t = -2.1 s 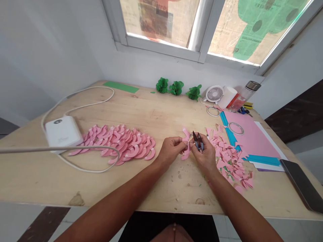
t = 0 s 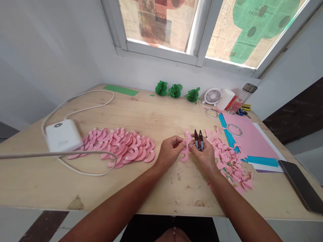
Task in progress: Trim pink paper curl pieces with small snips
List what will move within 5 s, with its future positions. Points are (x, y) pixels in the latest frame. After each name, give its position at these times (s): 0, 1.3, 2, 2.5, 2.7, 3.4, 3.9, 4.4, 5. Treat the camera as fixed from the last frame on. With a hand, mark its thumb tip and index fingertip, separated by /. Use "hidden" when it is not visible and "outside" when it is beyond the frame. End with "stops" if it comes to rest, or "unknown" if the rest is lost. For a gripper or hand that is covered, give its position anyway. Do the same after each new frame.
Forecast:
small snips with blue handles: (199, 140) (198, 139) (195, 140) (191, 143) (188, 145) (186, 149) stops
pink paper curl piece: (187, 144) (184, 142) (184, 141) (180, 139) (177, 137) (181, 136) stops
left hand: (187, 144)/(185, 146) (182, 142)/(186, 141) (181, 143)/(185, 143) (179, 137)/(180, 136) (177, 134)/(177, 133) (180, 141)/(183, 141) stops
right hand: (191, 145)/(191, 138) (191, 144)/(189, 140) (188, 146)/(186, 143) (189, 143)/(183, 145) (188, 144)/(182, 146) (185, 146)/(183, 153) stops

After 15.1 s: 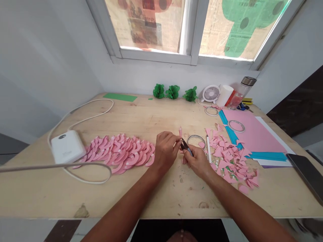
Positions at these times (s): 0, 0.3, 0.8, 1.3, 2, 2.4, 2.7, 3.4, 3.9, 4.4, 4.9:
small snips with blue handles: (186, 147) (186, 148) (186, 148) (186, 147) (189, 143) (185, 147) (185, 147) (185, 147) (187, 144) (203, 136) (200, 137)
right hand: (184, 151)/(183, 159) (184, 151)/(184, 160) (184, 152)/(184, 161) (184, 151)/(184, 161) (187, 147)/(184, 154) (184, 151)/(184, 160) (184, 151)/(184, 161) (183, 151)/(183, 161) (185, 147)/(182, 152) (202, 140)/(201, 136) (201, 141)/(201, 138)

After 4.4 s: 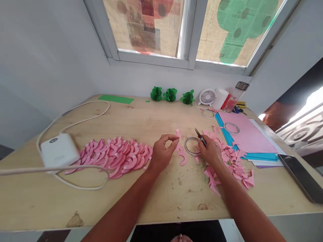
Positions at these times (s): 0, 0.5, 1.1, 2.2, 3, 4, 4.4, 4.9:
small snips with blue handles: (201, 138) (198, 139) (191, 137) stops
pink paper curl piece: (179, 142) (180, 142) (182, 145) (186, 148) (185, 148) (185, 150) stops
left hand: (177, 141)/(179, 140) (179, 142)/(180, 140) (182, 144)/(182, 142) (186, 148)/(186, 149) (185, 148)/(183, 149) (185, 150)/(185, 152) (187, 150)/(186, 152) (185, 148)/(187, 149)
right hand: (200, 142)/(198, 138) (198, 143)/(199, 140) (194, 143)/(189, 141) (190, 149)/(188, 151) (190, 146)/(188, 146) (190, 149)/(187, 141) stops

